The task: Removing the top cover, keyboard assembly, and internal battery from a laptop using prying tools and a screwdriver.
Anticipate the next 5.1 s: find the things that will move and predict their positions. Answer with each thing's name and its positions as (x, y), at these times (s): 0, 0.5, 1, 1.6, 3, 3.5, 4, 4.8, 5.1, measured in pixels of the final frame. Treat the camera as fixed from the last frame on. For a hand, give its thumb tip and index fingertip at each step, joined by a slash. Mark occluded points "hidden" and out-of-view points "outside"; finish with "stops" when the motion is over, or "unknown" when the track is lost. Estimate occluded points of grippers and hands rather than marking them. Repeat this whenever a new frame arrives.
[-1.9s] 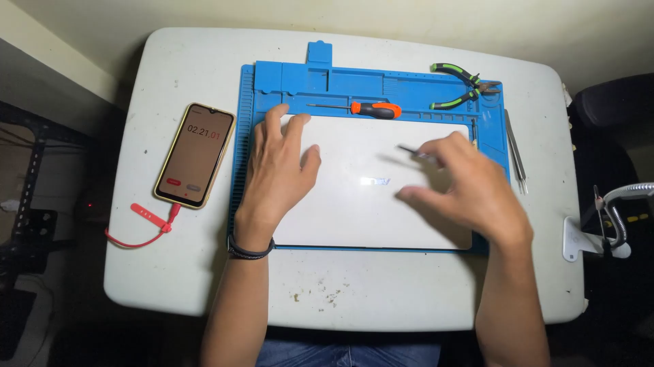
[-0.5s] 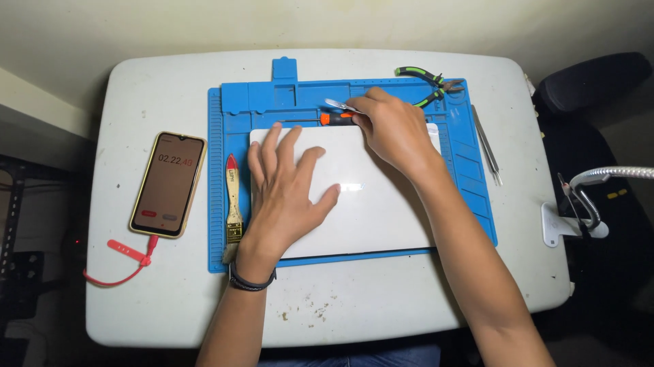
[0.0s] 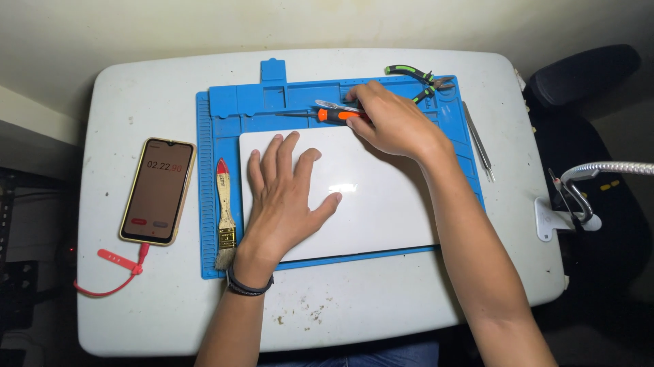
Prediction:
white ASUS laptop: (339, 193) (339, 193) (339, 193) (343, 188) (347, 182) (346, 181) (346, 177) (327, 138) (330, 134)
metal pry tool: (337, 106) (467, 122) (451, 152) (340, 215) (357, 234) (354, 243) (361, 248) (354, 133) (354, 122)
orange and black screwdriver: (329, 115) (463, 129) (451, 159) (405, 180) stops
left hand: (337, 199)/(318, 157) (336, 198)/(319, 158) (335, 198)/(318, 158) (265, 162)/(256, 134) (238, 202)/(245, 151) (240, 207)/(238, 153) (244, 206)/(238, 187) (239, 214)/(246, 190) (239, 214)/(246, 191)
right hand: (354, 122)/(354, 103) (461, 159)/(468, 154) (451, 182)/(460, 176) (329, 256)/(323, 216) (346, 240)/(350, 239) (340, 244)/(346, 247) (334, 226)/(357, 253) (364, 90)/(351, 52) (357, 97)/(346, 47)

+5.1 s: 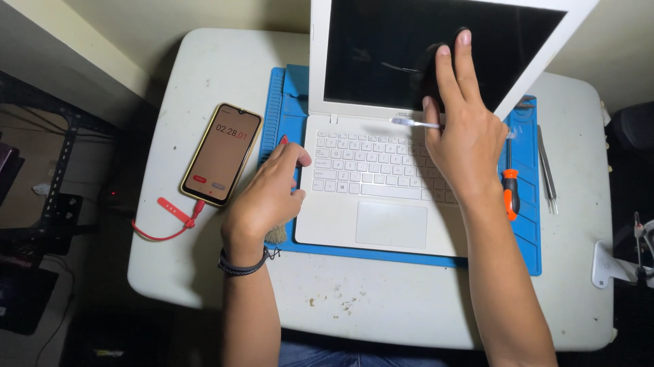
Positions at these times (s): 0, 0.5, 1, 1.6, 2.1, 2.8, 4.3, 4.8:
white keyboard top cover: (393, 186) (395, 183) (399, 184) (401, 184) (405, 182) (410, 177) (412, 177) (414, 181)
metal pry tool: (429, 124) (498, 139) (490, 145) (482, 146) (488, 143) (514, 153) (520, 140) (519, 146)
left hand: (293, 193)/(305, 172) (333, 186)/(314, 163) (383, 251)/(409, 194) (387, 250)/(415, 221) (399, 248)/(414, 226) (395, 237)/(405, 213) (308, 151)/(316, 122) (308, 152)/(321, 130)
right hand: (436, 100)/(442, 47) (487, 141)/(497, 134) (484, 145)/(500, 153) (486, 148)/(500, 154) (493, 150)/(509, 148) (498, 159)/(504, 154) (503, 159)/(493, 147) (505, 157)/(493, 153)

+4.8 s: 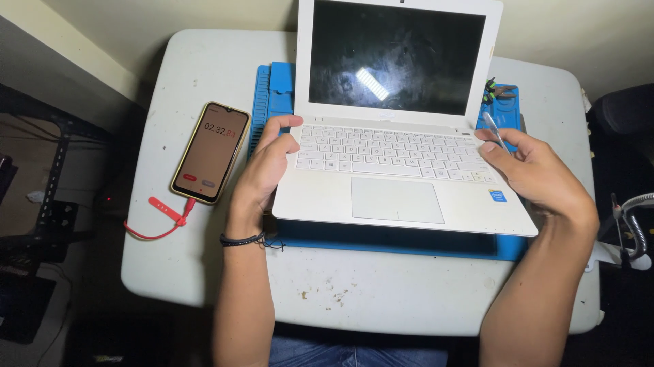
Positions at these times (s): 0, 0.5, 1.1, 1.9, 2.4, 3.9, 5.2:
white ASUS laptop: (388, 124) (383, 128) (372, 124) (371, 125) (376, 125) (395, 114) (394, 119)
metal pry tool: (497, 134) (395, 213) (382, 229) (352, 221) (345, 221) (509, 126) (503, 120)
left hand: (290, 145)/(304, 124) (294, 145)/(307, 129) (293, 141)/(307, 127) (290, 136)/(305, 129) (287, 125)/(308, 124) (306, 225)/(317, 151) (326, 139)/(294, 118)
right hand: (484, 144)/(473, 142) (401, 213)/(388, 211) (374, 220)/(358, 224) (336, 216)/(320, 214) (344, 211)/(317, 215) (526, 147)/(512, 122) (480, 130)/(480, 145)

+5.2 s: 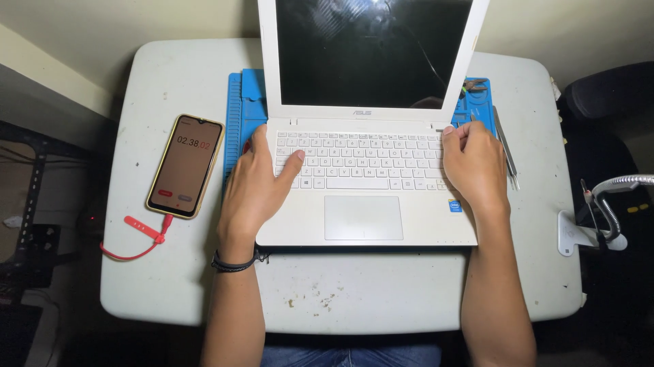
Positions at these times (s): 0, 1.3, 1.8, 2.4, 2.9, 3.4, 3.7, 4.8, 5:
white ASUS laptop: (362, 127) (363, 128) (362, 126) (362, 112) (366, 95) stops
left hand: (299, 150)/(266, 129) (325, 169)/(266, 141) (294, 149)/(263, 137) (274, 137)/(277, 128) (254, 132)/(262, 133) (241, 127)/(279, 119) (266, 130)/(277, 126) (260, 102)/(271, 86) (260, 108)/(274, 91)
right hand: (452, 129)/(454, 143) (443, 139)/(460, 132) (449, 136)/(461, 140) (454, 133)/(463, 139) (512, 102)/(465, 108) (512, 99)/(447, 121) (502, 100)/(441, 135) (491, 101)/(456, 100) (495, 101)/(459, 101)

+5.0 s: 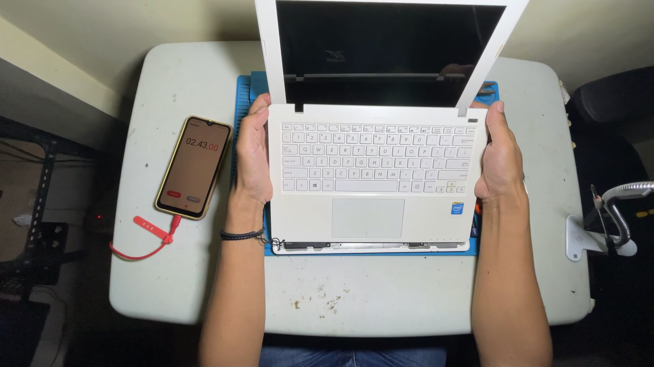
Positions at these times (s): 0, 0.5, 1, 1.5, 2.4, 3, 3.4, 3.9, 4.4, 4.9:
white ASUS laptop: (374, 96) (376, 96) (378, 85) (377, 83) (370, 116) stops
white keyboard top cover: (373, 173) (372, 173) (374, 161) (372, 160) (389, 202) (403, 226) (406, 236) (403, 233) (400, 247) (400, 248)
left hand: (266, 110)/(280, 93) (258, 108)/(276, 94) (268, 89)/(282, 70) (261, 99)/(270, 79) (242, 174)/(276, 176) (270, 214)/(317, 211) (305, 238)/(336, 228) (311, 238)/(353, 229) (292, 270)/(364, 210) (292, 282)/(363, 187)
right hand: (502, 104)/(465, 104) (497, 111)/(468, 119) (512, 95)/(473, 109) (510, 86)/(463, 109) (579, 174)/(527, 191) (585, 203)/(523, 227) (562, 228)/(512, 232) (423, 183)/(412, 181) (403, 184)/(399, 185) (401, 193)/(398, 189)

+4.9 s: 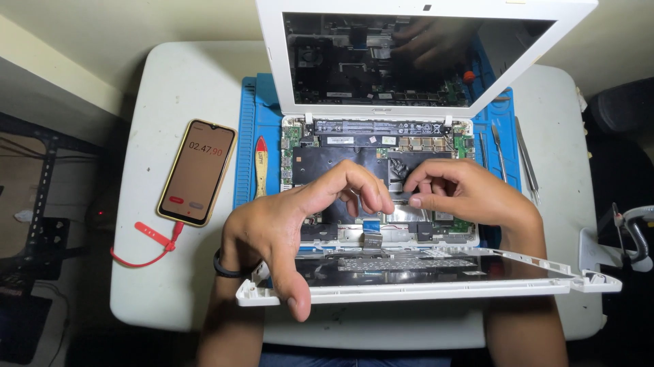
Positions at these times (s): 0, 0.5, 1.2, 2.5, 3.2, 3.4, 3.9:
white keyboard top cover: (417, 277) (416, 286) (416, 291) (416, 303) (416, 304) (415, 305) (417, 269)
left hand: (301, 313)/(376, 207) (300, 329)/(376, 239) (298, 340)/(361, 248) (304, 355)/(337, 272) (304, 350)/(332, 271) (304, 351)/(332, 272) (310, 269)/(326, 249)
right hand: (410, 204)/(407, 199) (404, 232)/(408, 227) (373, 224)/(379, 213) (378, 214)/(382, 218) (393, 228)/(384, 226) (377, 240)/(384, 239) (502, 170)/(463, 199)

